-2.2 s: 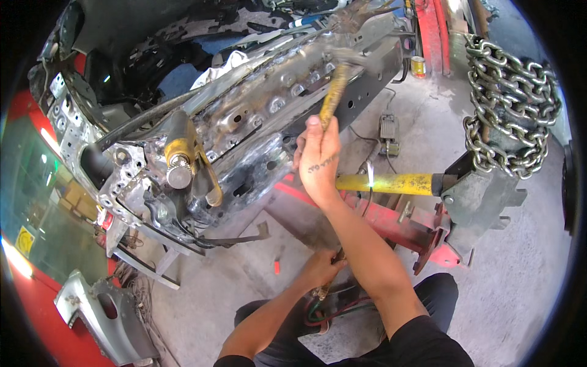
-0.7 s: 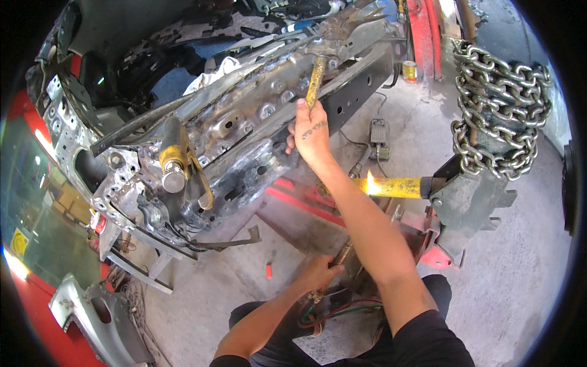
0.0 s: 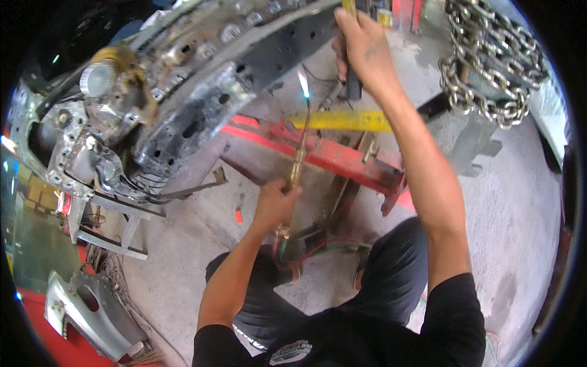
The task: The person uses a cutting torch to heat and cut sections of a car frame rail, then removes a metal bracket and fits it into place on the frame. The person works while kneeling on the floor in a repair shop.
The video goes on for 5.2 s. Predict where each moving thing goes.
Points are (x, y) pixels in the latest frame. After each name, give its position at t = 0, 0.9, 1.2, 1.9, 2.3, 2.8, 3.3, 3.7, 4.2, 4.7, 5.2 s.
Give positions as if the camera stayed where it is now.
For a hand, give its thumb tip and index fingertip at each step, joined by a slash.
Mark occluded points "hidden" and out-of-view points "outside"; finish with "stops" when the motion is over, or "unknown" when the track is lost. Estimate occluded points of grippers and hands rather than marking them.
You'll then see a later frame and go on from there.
yellow-handled body hammer: (349, 11) (318, 31) (277, 26) (270, 38) (256, 45) (255, 56) (212, 51) (212, 51) (216, 56) (273, 55) (285, 60)
brass gas torch with hoses: (296, 172) (302, 156) (296, 161) (292, 179) (291, 181) (290, 208) (291, 213) (286, 210) (286, 205) (291, 168) (287, 166)
left hand: (300, 192)/(289, 193) (304, 179)/(295, 183) (299, 178)/(291, 184) (302, 181)/(292, 185) (303, 182)/(294, 183) (300, 184)/(295, 176) (305, 187)/(300, 175) (298, 185)/(296, 172) (295, 184)/(291, 176) (295, 185)/(287, 185) (291, 184)/(282, 183)
right hand: (344, 17)/(339, 36) (307, 43)/(312, 44) (252, 30)/(255, 35) (245, 37)/(245, 43) (230, 48)/(232, 52) (218, 60)/(224, 61) (191, 60)/(198, 59) (189, 62)/(195, 62) (193, 72)/(196, 71) (275, 69)/(290, 62) (303, 46)/(302, 27)

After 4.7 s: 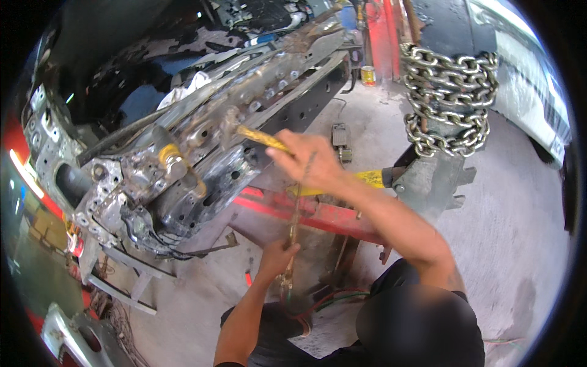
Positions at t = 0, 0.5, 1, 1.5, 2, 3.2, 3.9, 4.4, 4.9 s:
yellow-handled body hammer: (271, 141) (280, 144) (257, 107) (238, 106) (264, 115) (276, 64) (294, 50) (331, 101) (299, 51)
brass gas torch with hoses: (293, 231) (290, 230) (297, 227) (293, 227) (293, 227) (303, 223) (301, 222) (297, 222) (289, 229)
right hand: (273, 153)/(284, 145) (293, 130)/(290, 115) (265, 87)/(266, 81) (256, 93)/(254, 86) (262, 89)/(262, 84) (284, 43)/(285, 38) (301, 29)/(303, 26) (330, 82)/(328, 74) (309, 38)/(312, 29)

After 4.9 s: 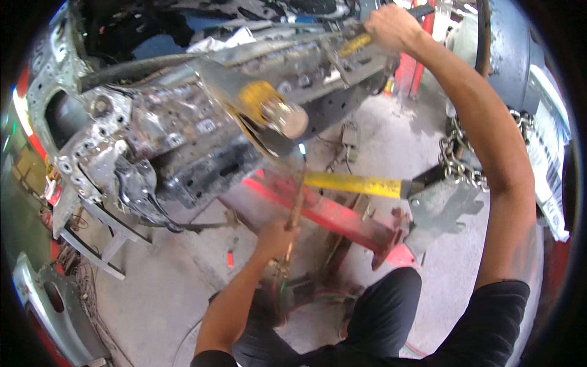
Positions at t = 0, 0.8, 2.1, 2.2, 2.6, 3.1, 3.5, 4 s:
yellow-handled body hammer: (360, 41) (363, 48) (337, 70) (343, 78) (342, 66) (363, 99) (362, 191) (375, 191)
left hand: (297, 231)/(288, 234) (301, 229)/(288, 233) (291, 231)/(280, 233) (291, 230)/(281, 233) (291, 233)/(280, 236) (291, 234)/(280, 237) (296, 240)/(284, 242) (304, 242)/(293, 242)
right hand: (375, 33)/(380, 27) (374, 45)/(382, 33) (328, 64)/(317, 70) (334, 74)/(322, 78) (333, 60)/(322, 64) (354, 101)/(347, 109) (355, 202)/(354, 202) (370, 203)/(369, 198)

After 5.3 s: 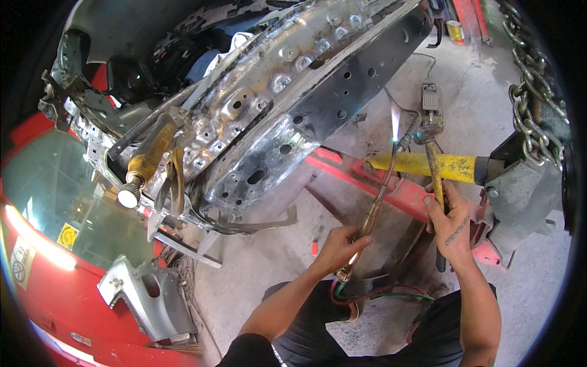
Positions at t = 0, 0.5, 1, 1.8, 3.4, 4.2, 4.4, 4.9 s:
yellow-handled body hammer: (437, 185) (435, 184) (430, 183) (417, 199) (311, 131) (265, 103) (257, 95) (243, 99)
left hand: (368, 240)/(360, 240) (367, 238)/(359, 239) (366, 237)/(357, 237) (369, 236)/(361, 235) (362, 245)/(352, 245) (358, 247)/(351, 245) stops
right hand: (430, 198)/(430, 193) (429, 197)/(427, 195) (426, 198)/(425, 190) (416, 213)/(419, 213) (332, 134)/(337, 120) (276, 83)/(274, 59) (274, 80)/(276, 63) (263, 94)/(267, 71)

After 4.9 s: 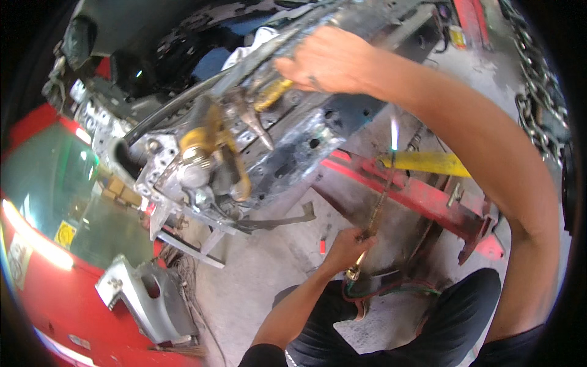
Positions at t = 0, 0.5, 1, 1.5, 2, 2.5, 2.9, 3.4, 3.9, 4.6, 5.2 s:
yellow-handled body hammer: (277, 89) (422, 217) (424, 247) (407, 265) (387, 244) (390, 252) stops
brass gas torch with hoses: hidden (377, 224) (378, 220) (371, 221) (372, 218) (383, 219) (376, 226) (401, 212) (427, 173) (437, 164) (425, 165)
left hand: (375, 240)/(366, 240) (379, 240)/(366, 240) (381, 237)/(368, 238) (375, 238)/(361, 239) (374, 235)/(360, 237) (382, 238)/(372, 237) (383, 243)/(375, 247) (411, 241)/(405, 240) (374, 211)/(379, 197) (370, 193)/(375, 189) (385, 202)/(380, 191)
right hand: (298, 86)/(304, 64) (417, 225)/(433, 217) (416, 256)/(431, 252) (405, 270)/(407, 265) (389, 250)/(389, 247) (370, 298)/(374, 262) (350, 310)/(358, 277) (370, 310)/(390, 275) (402, 291)/(416, 250) (428, 308)/(434, 265) (426, 300)/(431, 261)

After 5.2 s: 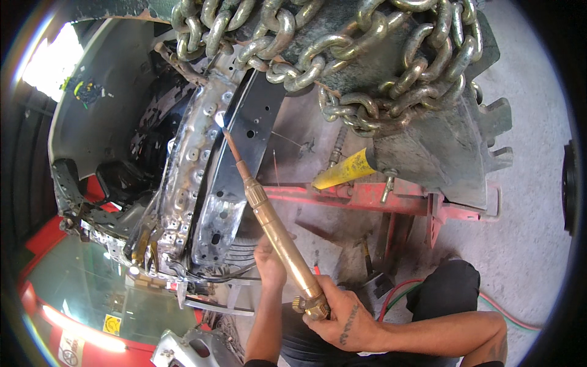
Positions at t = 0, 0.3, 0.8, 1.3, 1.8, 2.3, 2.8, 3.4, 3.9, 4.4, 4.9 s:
yellow-handled body hammer: (367, 257) (367, 257) (367, 257) (367, 257) (367, 257) (367, 257) (366, 249) (365, 253) (357, 248) (267, 164) (239, 118)
brass gas torch with hoses: (264, 213) (278, 183) (258, 102) (245, 112) (266, 149) (277, 275) (285, 294) (305, 278) (312, 270) (324, 274) (326, 284)
left hand: (284, 238)/(283, 230) (280, 239)/(284, 231) (264, 268)/(268, 264) (266, 298)/(269, 295) (269, 291)/(274, 287) (272, 283)/(286, 280) (293, 301)/(296, 299) (309, 281)/(316, 286) (306, 255)/(311, 264) (326, 271)/(329, 279) (326, 279)/(332, 287)
right hand: (305, 316)/(310, 281) (310, 286)/(312, 252) (264, 169)/(267, 146) (253, 178)/(254, 146) (261, 228)/(277, 184) (299, 335)/(302, 296) (358, 273)/(356, 265) (362, 257)/(361, 250) (368, 284)/(368, 254) (257, 195)/(265, 174) (227, 140)/(232, 140)

